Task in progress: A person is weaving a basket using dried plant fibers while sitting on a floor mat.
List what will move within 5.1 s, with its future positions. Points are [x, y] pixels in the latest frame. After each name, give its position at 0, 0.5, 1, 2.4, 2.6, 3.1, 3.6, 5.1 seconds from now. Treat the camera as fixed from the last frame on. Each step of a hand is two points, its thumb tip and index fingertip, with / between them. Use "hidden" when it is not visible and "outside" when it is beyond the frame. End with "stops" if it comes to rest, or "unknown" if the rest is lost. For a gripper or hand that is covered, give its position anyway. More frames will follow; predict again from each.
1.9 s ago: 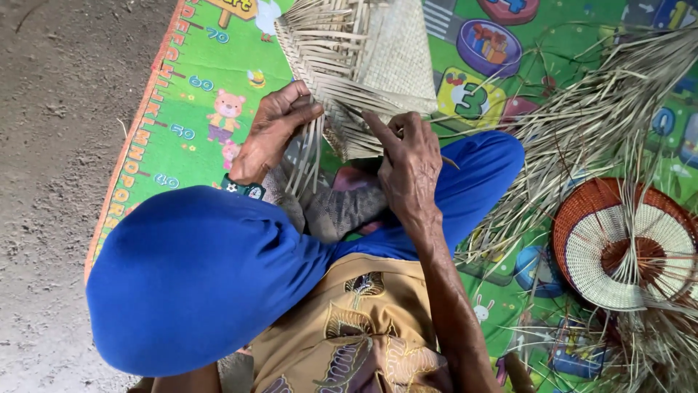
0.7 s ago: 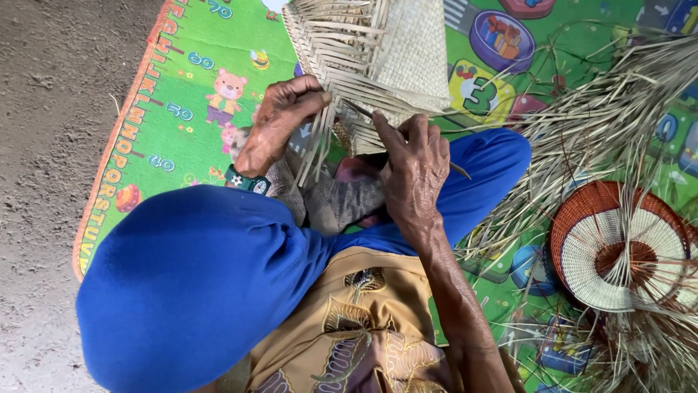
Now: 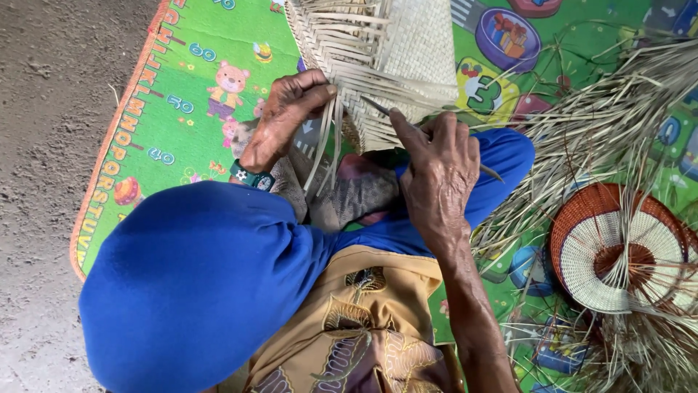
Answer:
partly woven pale basket: [377, 55] [377, 57] [378, 56] [382, 46] [387, 47] [363, 42] [378, 45] [390, 42]
thin metal weaving tool: [428, 135] [420, 135] [412, 129] [408, 117] [413, 111] [388, 107] hidden hidden
left hand: [335, 92]/[334, 99] [338, 99]/[337, 104] [336, 99]/[338, 103] [324, 80]/[321, 72] [295, 49]/[297, 47] [325, 74]/[337, 77] [347, 84]/[350, 85] [345, 84]/[345, 86]
right hand: [414, 146]/[393, 110] [400, 136]/[383, 108] [393, 128]/[377, 108] [384, 119]/[368, 89] [389, 121]/[373, 88] [384, 109]/[383, 87] [357, 96]/[350, 77] [365, 74]/[357, 85]

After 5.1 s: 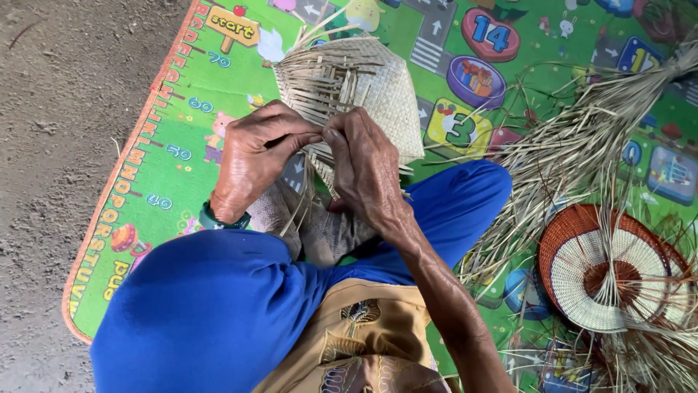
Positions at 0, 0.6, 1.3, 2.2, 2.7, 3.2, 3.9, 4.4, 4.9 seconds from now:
partly woven pale basket: [351, 100] [344, 105] [298, 82] [295, 84] stops
thin metal weaving tool: hidden hidden [324, 126] [320, 119] [323, 118] [324, 118] [325, 119] [326, 120] [336, 116]
left hand: [318, 136]/[318, 137] [293, 97]/[291, 90] [223, 117]/[220, 114] [230, 115]/[228, 123] [237, 115]/[238, 116] [236, 118]/[239, 119] [241, 123]/[242, 118] [245, 122]/[243, 119] [243, 110]/[234, 118]
right hand: [333, 127]/[327, 136] [323, 152]/[327, 137] [287, 122]/[284, 112] [281, 122]/[286, 118] [280, 118]/[290, 115] [281, 119]/[292, 116] [281, 122]/[292, 116] [280, 123]/[294, 121] [280, 120]/[298, 115]

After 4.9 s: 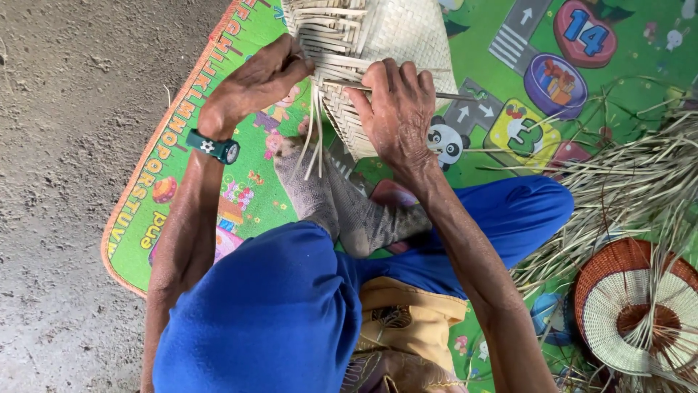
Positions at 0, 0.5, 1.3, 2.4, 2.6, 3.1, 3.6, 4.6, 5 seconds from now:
partly woven pale basket: [370, 52] [368, 52] [372, 54] [373, 54] [374, 54] [373, 50] [379, 63] [383, 71] [383, 73]
thin metal weaving tool: [408, 93] [413, 91] [409, 91] [406, 88] [406, 86] [427, 79] [386, 111] [472, 118] [475, 131]
left hand: [309, 67]/[297, 74] [308, 78]/[306, 75] [312, 83]/[309, 75] [309, 76]/[307, 68] [311, 73]/[305, 66] [315, 67]/[308, 45] [339, 93]/[341, 76] [345, 87]/[341, 99] [344, 88]/[343, 94]
right hand: [346, 86]/[368, 84] [342, 92]/[380, 83] [345, 90]/[379, 80] [345, 87]/[378, 75] [347, 86]/[379, 77] [390, 70]/[425, 56] [368, 108]/[375, 93] [465, 123]/[470, 121] [461, 123]/[464, 125]

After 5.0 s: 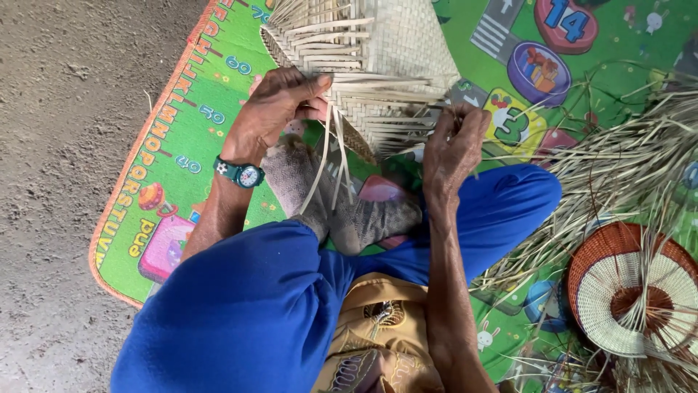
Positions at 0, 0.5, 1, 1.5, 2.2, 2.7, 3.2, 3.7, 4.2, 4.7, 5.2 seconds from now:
partly woven pale basket: [363, 66] [363, 60] [361, 60] [361, 60] [368, 58] [372, 56] [373, 58] [369, 59] [358, 54] [352, 53] [343, 45]
thin metal weaving tool: [460, 120] [445, 130] [442, 124] [437, 119] [444, 116] [447, 117] [439, 116] [413, 116] [407, 109] [404, 106] [380, 87]
left hand: [325, 83]/[324, 90] [320, 77]/[316, 86] [320, 77]/[321, 85] [328, 95]/[326, 85] [336, 92]/[333, 76] [340, 85]/[334, 74] [343, 89]/[344, 61] [339, 90]/[342, 71] [317, 93]/[316, 84] [316, 95]/[318, 85] [317, 99]/[321, 104]
right hand: [446, 113]/[449, 115] [404, 130]/[376, 106] [393, 116]/[367, 98] [395, 116]/[366, 97] [401, 112]/[376, 96] [405, 116]/[380, 94] [403, 114]/[375, 93] [377, 102]/[366, 97] [367, 102]/[356, 94] [354, 96]/[352, 88] [338, 112]/[332, 94]

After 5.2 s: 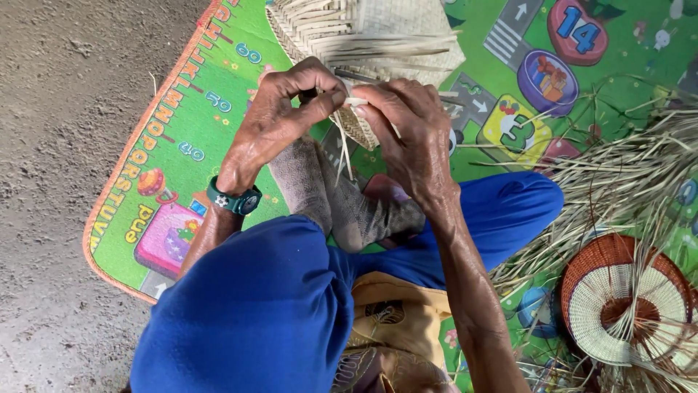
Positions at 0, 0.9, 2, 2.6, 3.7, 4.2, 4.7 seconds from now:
partly woven pale basket: [369, 46] [362, 47] [360, 56] [364, 60] [365, 72] stops
left hand: [339, 98]/[342, 103] [345, 98]/[342, 103] [312, 75]/[314, 75] [302, 97]/[303, 91] [306, 95]/[307, 91] [305, 96]/[306, 95] [310, 98]/[308, 99]
right hand: [358, 111]/[354, 93] [355, 101]/[355, 94] [371, 69]/[369, 82] [366, 82]/[367, 85] [346, 92]/[374, 94] stops

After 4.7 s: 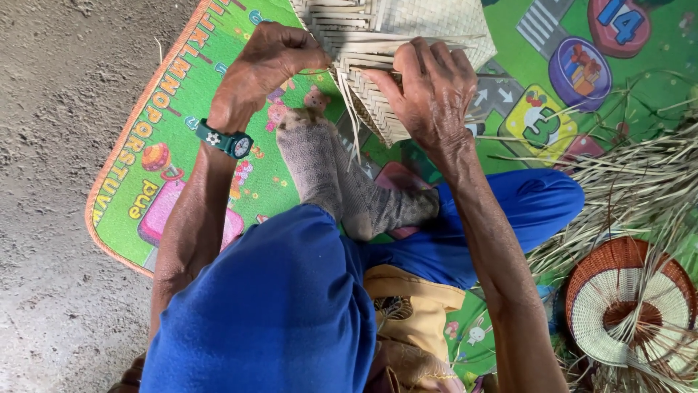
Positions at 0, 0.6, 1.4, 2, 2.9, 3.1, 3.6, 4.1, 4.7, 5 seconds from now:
partly woven pale basket: [393, 42] [395, 41] [391, 39] [398, 40] [397, 45] [397, 45] [405, 42] stops
thin metal weaving tool: [432, 74] [434, 74] [446, 73] [443, 71] [443, 72] [443, 72] [466, 87] stops
left hand: [327, 65]/[325, 66] [336, 69]/[332, 63] [332, 56]/[321, 69] [342, 55]/[332, 72] [332, 67]/[328, 63] [332, 67]/[329, 61] [345, 62]/[343, 59] [342, 62]/[339, 64] [344, 64]/[338, 61] [346, 66]/[340, 61]
right hand: [365, 64]/[402, 67] [365, 66]/[405, 74] [367, 62]/[424, 62] [377, 64]/[415, 69] [374, 65]/[412, 71] [375, 64]/[412, 70] [420, 61]/[403, 41] [422, 80]/[395, 54] [412, 70]/[394, 48] [401, 76]/[394, 53]

